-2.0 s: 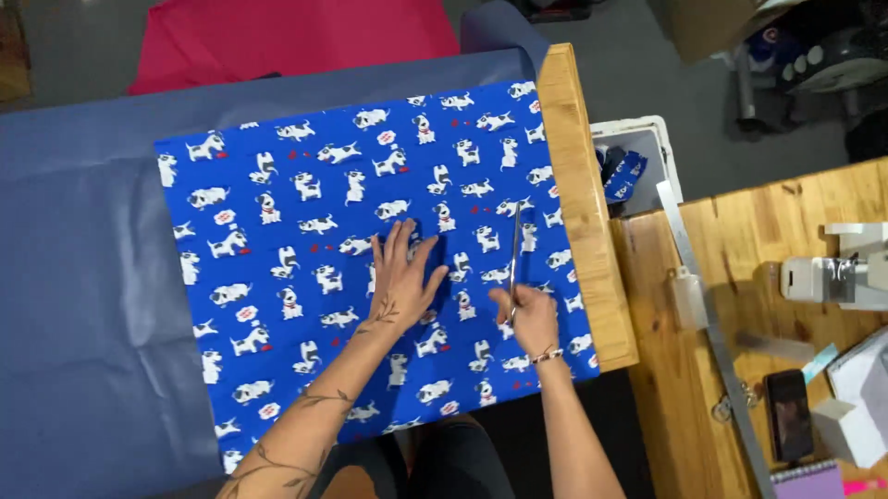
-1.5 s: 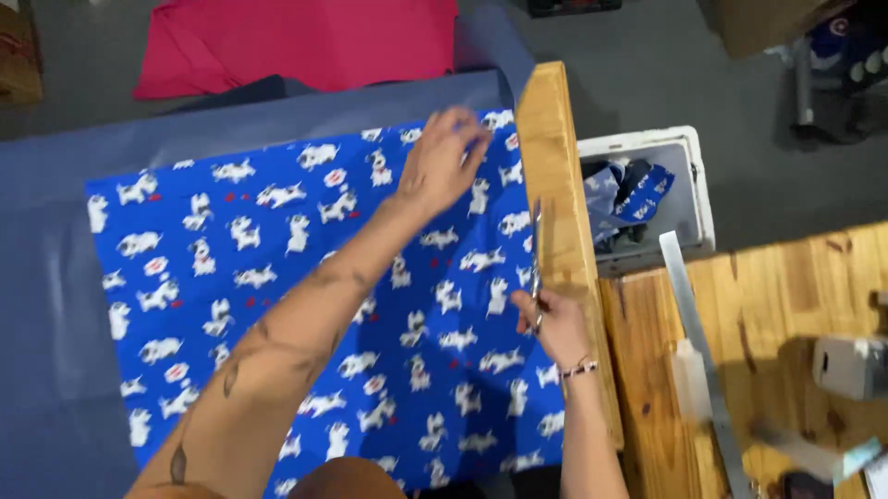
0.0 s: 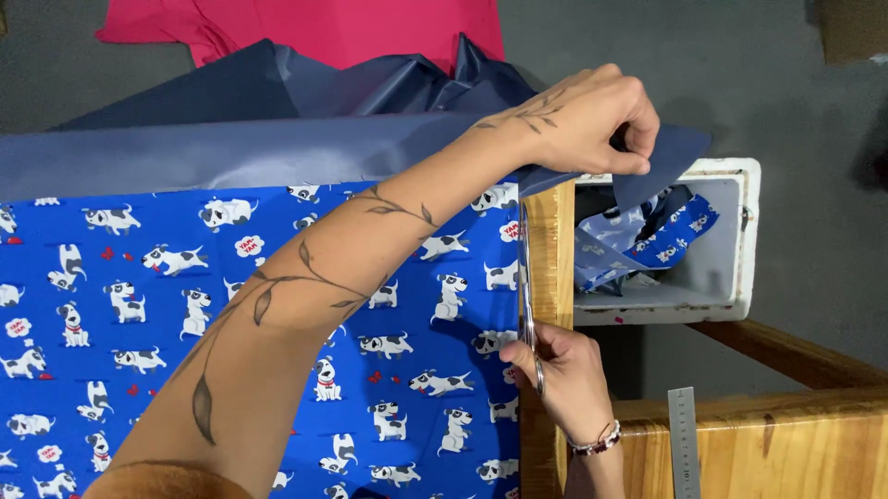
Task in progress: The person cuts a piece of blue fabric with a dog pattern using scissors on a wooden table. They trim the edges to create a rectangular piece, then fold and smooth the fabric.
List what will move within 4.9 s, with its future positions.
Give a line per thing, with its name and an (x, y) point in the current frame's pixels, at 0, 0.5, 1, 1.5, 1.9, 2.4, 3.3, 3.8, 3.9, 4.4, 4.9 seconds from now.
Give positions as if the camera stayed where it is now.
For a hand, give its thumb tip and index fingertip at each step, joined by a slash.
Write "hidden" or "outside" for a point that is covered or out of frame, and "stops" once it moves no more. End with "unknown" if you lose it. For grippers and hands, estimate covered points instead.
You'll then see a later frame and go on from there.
metal scissors: (527, 305) (525, 303) (523, 297) (523, 293) (538, 307) (659, 254) (655, 225) (655, 225) (647, 219) (644, 208) (642, 210)
left hand: (645, 163)/(626, 167) (638, 173)/(616, 172) (638, 173)/(613, 171) (638, 175)/(615, 172) (572, 100)/(576, 90) (504, 240)/(503, 209) (546, 263)/(494, 223) (501, 226)/(486, 226) (501, 227)/(484, 226) (522, 238)/(515, 223) (522, 235)/(519, 223)
right hand: (502, 350)/(518, 366) (497, 324)/(514, 361) (495, 317)/(516, 357) (490, 313)/(520, 355) (525, 352)/(535, 384) (679, 322)/(691, 322) (693, 253)/(726, 240) (689, 268)/(731, 251) (670, 252)/(723, 246) (707, 225)/(713, 239) (680, 262)/(726, 205)

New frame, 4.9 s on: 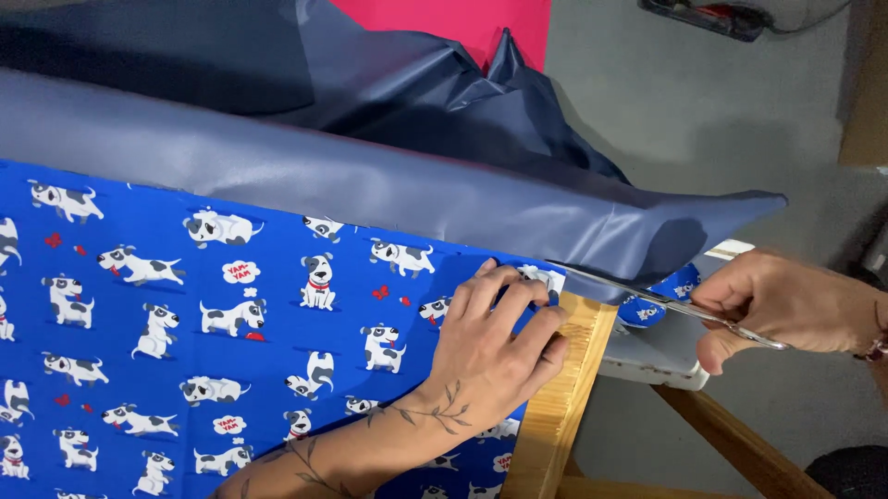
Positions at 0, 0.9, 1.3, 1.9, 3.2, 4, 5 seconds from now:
metal scissors: (666, 302) (647, 282) (634, 282) (619, 278) (547, 258) (515, 246) (466, 237)
left hand: (556, 328)/(558, 318) (523, 374)/(507, 330) (416, 346)/(371, 267) (412, 346)/(363, 271) (399, 352)/(352, 274) (394, 356)/(344, 278) (380, 378)/(322, 290)
right hand: (691, 368)/(755, 328) (677, 347)/(724, 326) (663, 343)/(701, 332) (648, 341)/(700, 313) (561, 319)/(626, 247) (537, 305)/(581, 224) (484, 286)/(521, 268)

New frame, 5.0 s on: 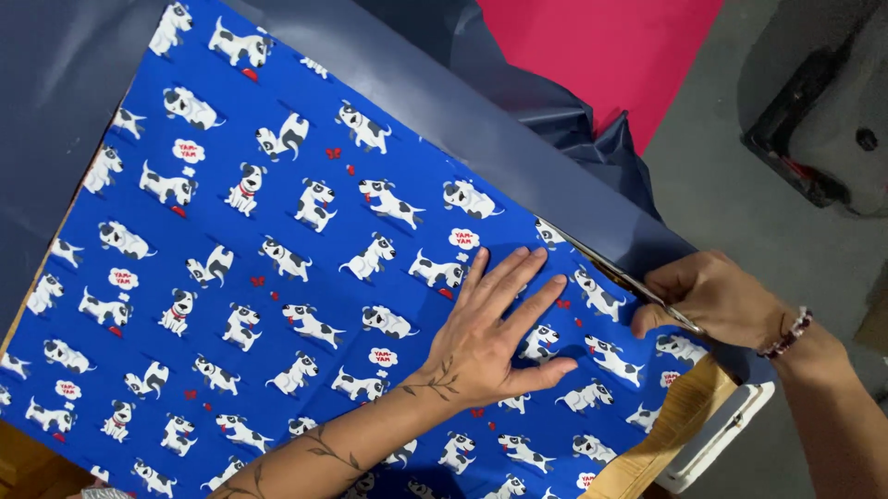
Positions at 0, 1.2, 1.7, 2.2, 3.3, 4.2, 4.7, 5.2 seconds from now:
metal scissors: (627, 280) (592, 255) (575, 241) (562, 221) (511, 188) (454, 155) (423, 134) (412, 118)
left hand: (575, 367)/(563, 280) (428, 250)/(399, 180) (442, 251)/(387, 161) (450, 256)/(388, 161) (418, 258)/(363, 155) (392, 246)/(380, 168) (393, 247)/(375, 164) (397, 241)/(383, 171)
right hand: (628, 326)/(671, 324) (578, 292)/(637, 287) (562, 275)/(628, 263) (552, 261)/(584, 266) (493, 225)/(554, 203) (440, 199)/(491, 173) (401, 165)/(464, 145) (395, 154)/(452, 131)

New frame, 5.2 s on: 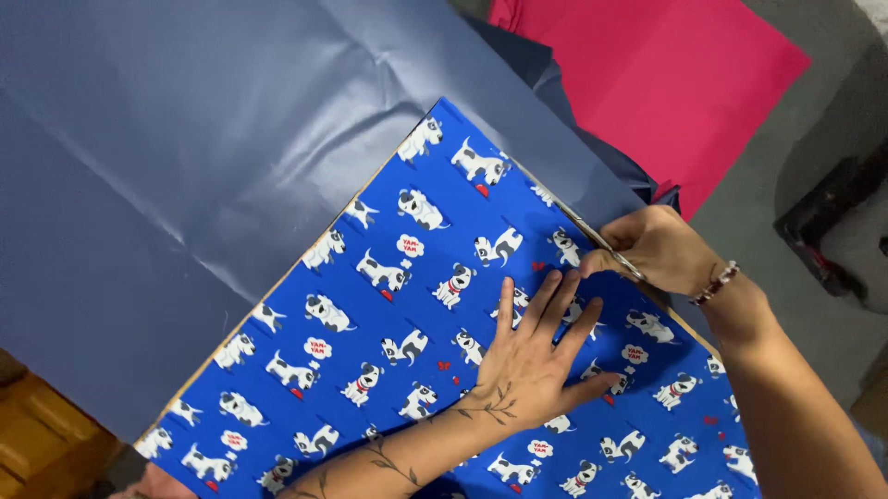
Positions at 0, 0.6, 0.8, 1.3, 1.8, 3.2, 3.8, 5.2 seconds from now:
metal scissors: (597, 240) (583, 435) outside outside outside (621, 227) (595, 214) (562, 184)
left hand: (619, 377)/(596, 303) (586, 368)/(603, 336) (586, 367)/(579, 310) outside/(526, 478) outside/(510, 490) (506, 177)/(473, 106) (506, 178)/(466, 107) (506, 181)/(465, 105)
right hand: (573, 266)/(638, 262) (542, 485)/(555, 486) outside outside outside (631, 276)/(678, 271) (594, 259)/(629, 264) (550, 228)/(614, 216)

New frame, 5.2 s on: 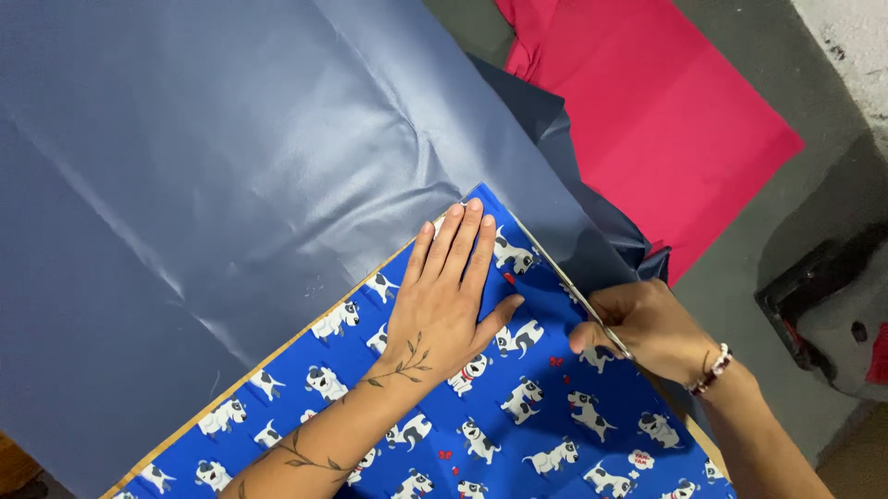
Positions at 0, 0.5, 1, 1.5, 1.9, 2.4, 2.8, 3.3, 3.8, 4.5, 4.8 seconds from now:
metal scissors: (576, 294) (571, 285) (566, 280) (566, 277) (562, 270) (590, 224) (576, 227) (520, 473) (329, 358) (258, 237) (258, 237)
blue dog-print fabric: (451, 416) (451, 416) (451, 416) (451, 416) (451, 416) (451, 416) (451, 416) (451, 416) (451, 416) (411, 491) (415, 480)
left hand: (524, 296)/(492, 217) (526, 296)/(491, 217) (526, 296)/(492, 214) (527, 295)/(491, 215) (527, 294)/(491, 214) (516, 288)/(488, 223) (350, 250)/(304, 179) (297, 325)/(240, 229) (279, 324)/(228, 249) (258, 329)/(217, 274) (261, 317)/(237, 267)
right hand: (560, 339)/(625, 337) (553, 325)/(611, 338) (544, 315)/(600, 329) (543, 311)/(602, 326) (543, 311)/(602, 318) (586, 267)/(624, 300) (552, 257)/(580, 296) (455, 467)/(468, 494) (302, 391)/(326, 394) outside outside

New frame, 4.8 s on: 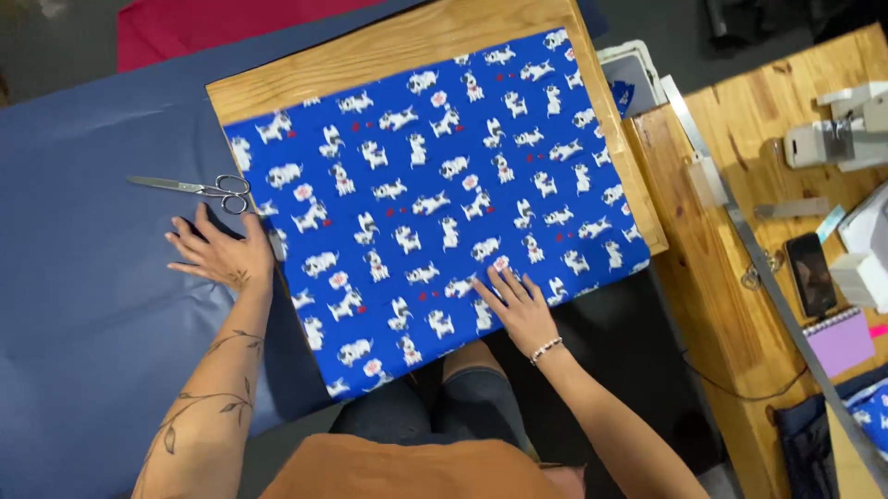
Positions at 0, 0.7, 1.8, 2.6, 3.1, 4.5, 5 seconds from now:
blue dog-print fabric: (433, 205) (489, 135) (407, 199) (435, 209) (444, 204) (547, 212) outside
left hand: (247, 217)/(203, 207) (229, 228)/(201, 214) (230, 229)/(221, 216) (242, 231)/(223, 220) (227, 235)/(225, 220) unknown
right hand: (503, 307)/(473, 284) (551, 18)/(561, 3) (566, 250)/(603, 243) (566, 285)/(605, 256) (385, 312)/(365, 273) (590, 307)/(597, 307) outside

